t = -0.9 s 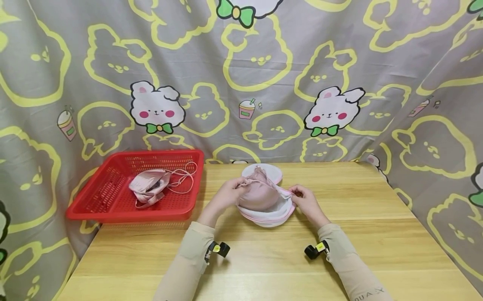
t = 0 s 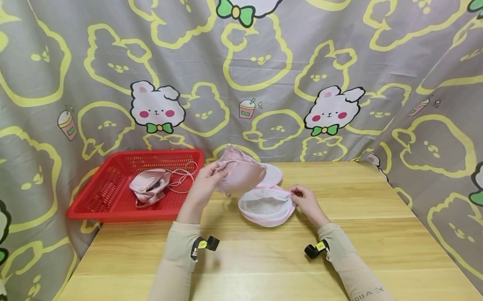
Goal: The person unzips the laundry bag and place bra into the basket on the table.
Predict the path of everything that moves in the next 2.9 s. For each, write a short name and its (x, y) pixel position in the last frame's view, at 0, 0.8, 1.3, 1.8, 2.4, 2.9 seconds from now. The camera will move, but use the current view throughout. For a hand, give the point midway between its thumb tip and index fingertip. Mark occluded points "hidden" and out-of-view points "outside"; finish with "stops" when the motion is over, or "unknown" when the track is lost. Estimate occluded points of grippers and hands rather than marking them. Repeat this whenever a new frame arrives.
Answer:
pink satin padded bra: (240, 171) (198, 156) (176, 156) (165, 159) (165, 172) (166, 180)
left hand: (228, 168) (182, 154) (159, 152) (150, 158) (152, 166) (154, 175)

